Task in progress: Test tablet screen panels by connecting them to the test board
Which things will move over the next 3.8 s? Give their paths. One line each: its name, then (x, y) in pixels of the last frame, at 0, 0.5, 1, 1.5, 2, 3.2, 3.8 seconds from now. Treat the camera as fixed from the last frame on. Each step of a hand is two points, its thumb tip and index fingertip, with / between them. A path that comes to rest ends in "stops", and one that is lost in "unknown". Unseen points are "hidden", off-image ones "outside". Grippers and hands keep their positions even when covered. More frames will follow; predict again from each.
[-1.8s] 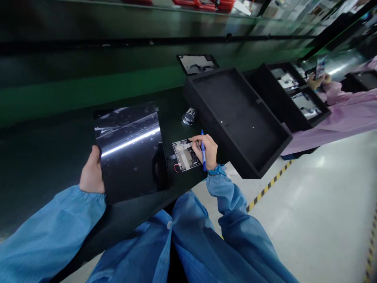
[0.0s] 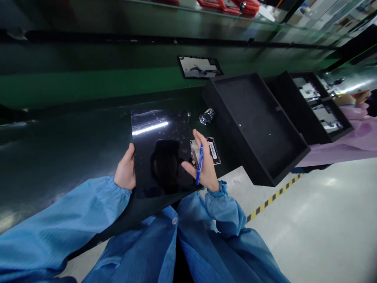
tablet screen panel: (163, 153) (164, 153) (169, 155) (171, 157) (171, 168) (177, 162) (165, 151)
blue pen: (200, 165) (194, 166) (212, 139) (225, 171) (198, 127) (211, 124) (219, 139)
left hand: (137, 144)/(152, 143) (138, 143)/(154, 142) (140, 148)/(153, 146) (142, 148)/(160, 150) (149, 149)/(161, 157) (151, 144)/(168, 145) (141, 146)/(157, 144)
right hand: (183, 161)/(197, 132) (173, 164)/(196, 133) (199, 122)/(200, 122) (205, 165)/(208, 166) (176, 108)/(176, 121) (204, 109)/(192, 110) (199, 127)/(198, 122)

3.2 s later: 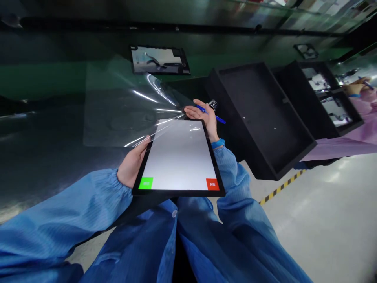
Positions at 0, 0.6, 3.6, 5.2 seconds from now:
tablet screen panel: (179, 156) (167, 144) hidden (127, 59)
blue pen: (214, 116) (223, 130) (218, 122) hidden
left hand: (153, 137)/(170, 138) (143, 139)/(159, 137) unknown
right hand: (208, 100)/(194, 101) (202, 117)/(202, 113) (214, 110)/(215, 105) unknown

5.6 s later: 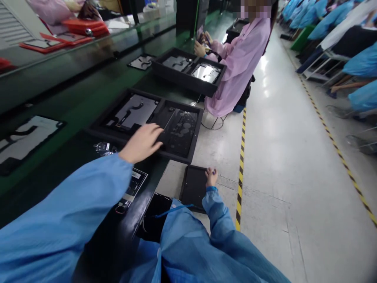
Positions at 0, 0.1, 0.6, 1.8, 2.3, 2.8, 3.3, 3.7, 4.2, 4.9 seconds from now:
tablet screen panel: (180, 132) (180, 132) (178, 123) (69, 220) stops
blue pen: hidden (215, 160) (198, 159) (131, 193) (93, 228) (90, 235) (72, 197) (60, 196) (35, 211) (110, 180)
test circuit board: (131, 187) hidden hidden (121, 177) (95, 192) (95, 192) (95, 192) (95, 192) (95, 192) (105, 186)
left hand: (162, 142)/(163, 129) (176, 150)/(178, 131) (172, 131)/(184, 129) (58, 282)/(74, 275) (42, 228)/(46, 211) (52, 223)/(45, 207) (38, 229)/(35, 211) (42, 228)/(37, 209) (34, 224)/(51, 208) (88, 202)/(91, 197)
right hand: (211, 158)/(211, 156) (210, 152)/(210, 149) (186, 154)/(203, 140) (121, 198)/(115, 178) (55, 246)/(75, 240) (68, 244)/(82, 243) (48, 206)/(56, 203) (52, 218)/(52, 203) (7, 245)/(26, 213) (96, 181)/(92, 178)

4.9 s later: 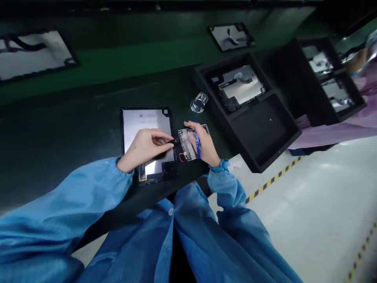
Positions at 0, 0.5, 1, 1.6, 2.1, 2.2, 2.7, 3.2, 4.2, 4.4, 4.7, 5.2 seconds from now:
blue pen: (197, 140) (198, 146) (197, 146) (197, 146) (197, 146) (197, 146) (214, 145) (184, 155) (199, 152) (212, 144) (207, 146) (190, 152)
left hand: (175, 145)/(175, 141) (176, 147)/(177, 146) (177, 147)/(179, 146) (176, 147)/(178, 146) (177, 147)/(178, 147) (177, 147)/(178, 147) (167, 145)/(169, 134) (115, 159)/(116, 150) (120, 132)/(136, 133) (113, 132)/(128, 135) (115, 140)/(109, 133) (115, 131)/(134, 136)
right hand: (188, 133)/(184, 127) (190, 137)/(186, 133) (188, 138)/(185, 134) (188, 139)/(185, 134) (187, 139)/(185, 134) (186, 141)/(185, 135) (200, 136)/(196, 126) (172, 180)/(171, 131) (184, 141)/(184, 123) (203, 135)/(199, 134) (200, 136)/(196, 142) (174, 150)/(190, 117)

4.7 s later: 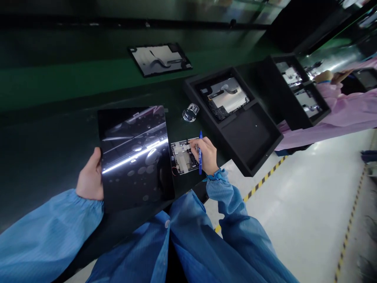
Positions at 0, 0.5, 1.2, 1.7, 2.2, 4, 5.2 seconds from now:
tablet screen panel: (136, 159) (140, 155) (142, 153) (150, 155) (151, 156) (159, 161) (142, 156)
blue pen: (200, 153) (184, 162) (173, 167) (188, 130) (199, 168) (186, 118) (174, 166)
left hand: (105, 153)/(97, 145) (105, 144)/(126, 147) (104, 146)/(125, 145) (111, 148)/(131, 148) (111, 149)/(135, 150) (121, 148)/(144, 144) (108, 152)/(129, 148)
right hand: (192, 144)/(189, 150) (168, 161)/(182, 128) (156, 165)/(179, 131) (173, 116)/(176, 124) (174, 162)/(180, 161) (176, 105)/(169, 107) (158, 161)/(151, 155)

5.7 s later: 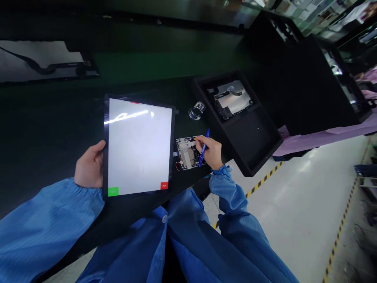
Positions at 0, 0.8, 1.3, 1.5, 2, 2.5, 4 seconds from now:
tablet screen panel: (139, 147) hidden hidden hidden (62, 3) hidden (121, 49)
tablet screen panel: (231, 99) (231, 99) (231, 99) (231, 99) (231, 99) (231, 99) (136, 142)
blue pen: (204, 148) (187, 151) (191, 143) (209, 123) (218, 126) (257, 178) (197, 164)
right hand: (197, 141)/(193, 141) (180, 154)/(181, 150) (184, 143)/(185, 141) (201, 121)/(201, 114) (209, 117)/(209, 114) (251, 167)/(249, 166) (185, 165)/(189, 148)

